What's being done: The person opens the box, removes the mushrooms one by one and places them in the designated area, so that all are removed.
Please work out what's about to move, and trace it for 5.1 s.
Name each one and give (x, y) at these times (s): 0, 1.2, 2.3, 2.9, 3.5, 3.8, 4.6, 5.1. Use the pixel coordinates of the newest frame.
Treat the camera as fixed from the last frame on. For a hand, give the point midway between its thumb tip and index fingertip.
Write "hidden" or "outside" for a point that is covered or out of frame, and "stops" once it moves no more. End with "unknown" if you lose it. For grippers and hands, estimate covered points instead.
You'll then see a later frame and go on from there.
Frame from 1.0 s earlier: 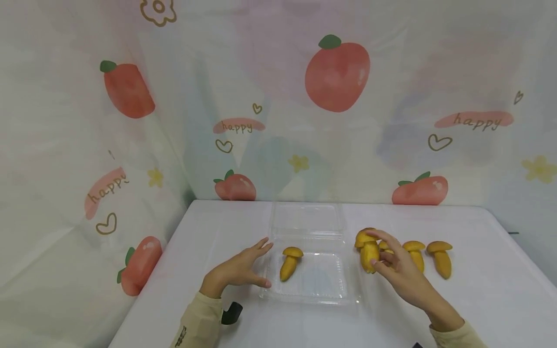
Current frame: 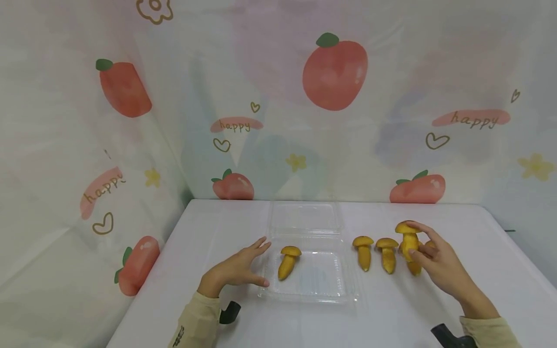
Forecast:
yellow toy mushroom: (409, 241) (438, 242) (467, 247) (468, 257) stops
right hand: (416, 234) (442, 236) (470, 240) (477, 250) (475, 249) (475, 251) (480, 251) (484, 248)

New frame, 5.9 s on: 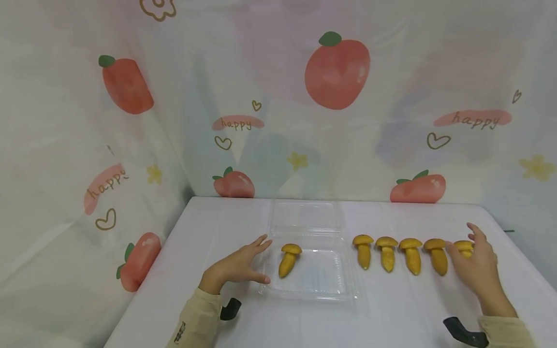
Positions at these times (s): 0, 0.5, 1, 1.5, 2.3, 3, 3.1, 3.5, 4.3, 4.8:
yellow toy mushroom: (289, 259) (289, 259) (289, 259) (289, 259) (289, 259) (289, 259) (289, 259) (289, 259) (294, 261) (307, 252)
right hand: (469, 231) (421, 232) (391, 241) (376, 245) (340, 248) (307, 259) (306, 260) (299, 259) (299, 256) (310, 253)

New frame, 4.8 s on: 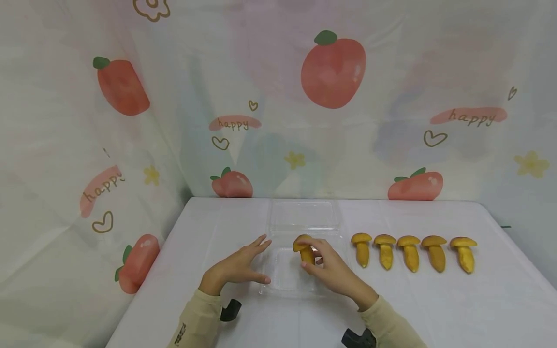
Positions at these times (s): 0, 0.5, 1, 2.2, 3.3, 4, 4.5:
yellow toy mushroom: (305, 251) (322, 250) (346, 245) (396, 236) (440, 238) (473, 242) (486, 246)
right hand: (308, 252) (326, 251) (350, 246) (402, 236) (448, 234) (476, 239) (488, 241)

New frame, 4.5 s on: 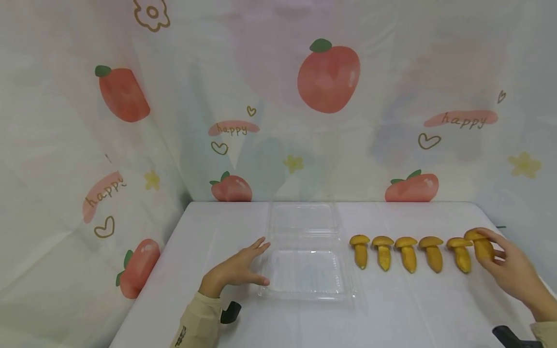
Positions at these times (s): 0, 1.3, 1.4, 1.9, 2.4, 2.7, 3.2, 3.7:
yellow toy mushroom: (481, 246) (491, 254) stops
right hand: (483, 240) (498, 250) stops

